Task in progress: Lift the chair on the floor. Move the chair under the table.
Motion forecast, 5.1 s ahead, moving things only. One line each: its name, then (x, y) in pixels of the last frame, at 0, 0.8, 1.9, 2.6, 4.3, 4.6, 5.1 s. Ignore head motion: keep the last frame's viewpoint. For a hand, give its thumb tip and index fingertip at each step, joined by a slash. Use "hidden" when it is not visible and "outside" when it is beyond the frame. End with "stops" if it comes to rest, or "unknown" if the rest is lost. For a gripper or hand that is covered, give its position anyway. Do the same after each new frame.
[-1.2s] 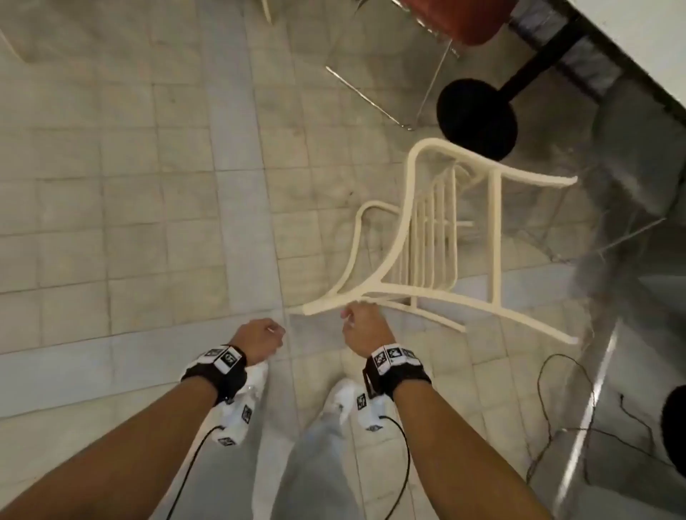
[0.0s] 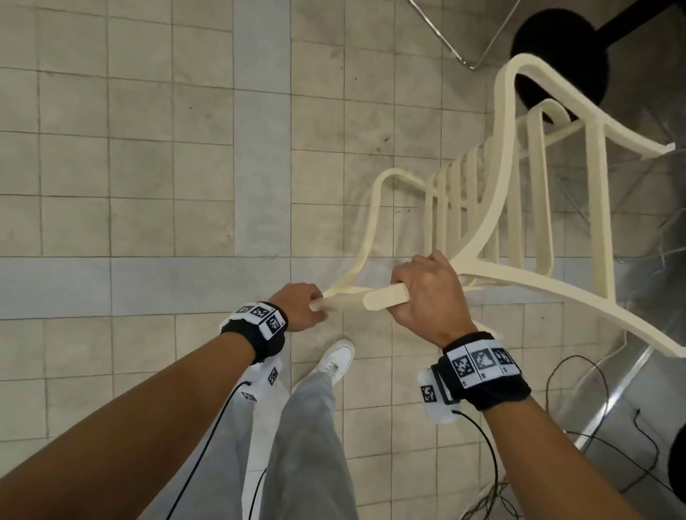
cream slatted armchair: (488, 214) (562, 239) (575, 309) (551, 338) hidden (623, 196) (647, 184)
left hand: (327, 315)/(320, 302) (372, 278)/(372, 263) (399, 294)/(390, 282) (470, 383)/(456, 365) unknown
right hand: (384, 292)/(402, 298) (646, 330)/(641, 337) (540, 372)/(532, 381) (532, 474)/(551, 482) unknown

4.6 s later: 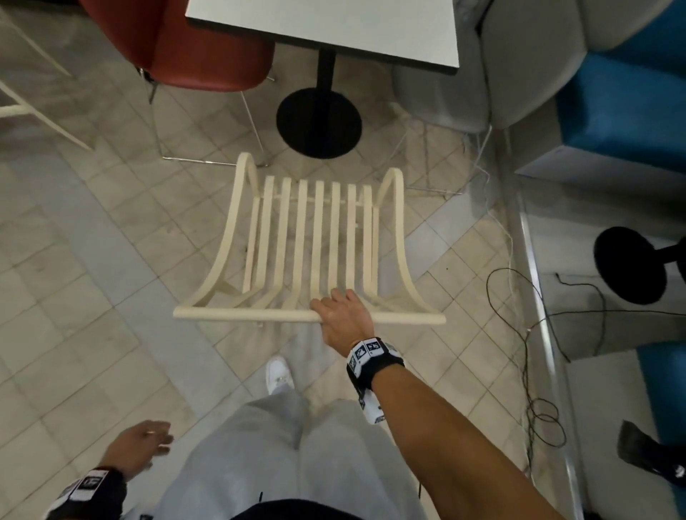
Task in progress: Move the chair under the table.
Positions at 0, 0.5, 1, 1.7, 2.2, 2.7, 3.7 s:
cream slatted armchair: (315, 247) (316, 237) (337, 184) (325, 134) (330, 127) (332, 105) (328, 110)
left hand: (162, 435)/(171, 434) (214, 297)/(206, 299) (245, 220)/(232, 244) (280, 184)/(275, 176) (293, 182)/(292, 181) (296, 146)/(291, 147) (287, 152)/(283, 150)
right hand: (331, 323)/(321, 315) (345, 312)/(345, 305) (363, 251)/(359, 246) (356, 200)/(362, 192) (374, 196)/(379, 188) (371, 168)/(375, 160) (364, 171)/(368, 161)

